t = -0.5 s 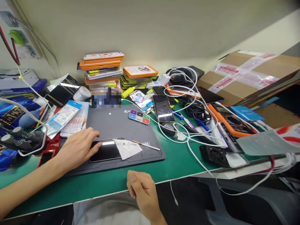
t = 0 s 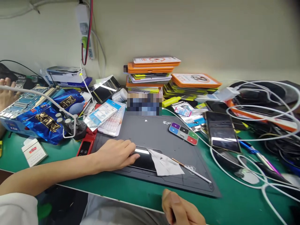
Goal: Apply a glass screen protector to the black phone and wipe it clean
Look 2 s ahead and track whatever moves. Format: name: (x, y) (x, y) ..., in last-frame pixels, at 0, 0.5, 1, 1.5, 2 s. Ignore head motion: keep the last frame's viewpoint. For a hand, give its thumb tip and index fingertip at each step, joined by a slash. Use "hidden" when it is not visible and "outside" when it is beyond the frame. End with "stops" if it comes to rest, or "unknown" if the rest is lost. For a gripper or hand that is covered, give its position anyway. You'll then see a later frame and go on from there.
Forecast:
left hand: (138, 155)/(129, 153) (130, 177)/(122, 177) (148, 193)/(136, 195) stops

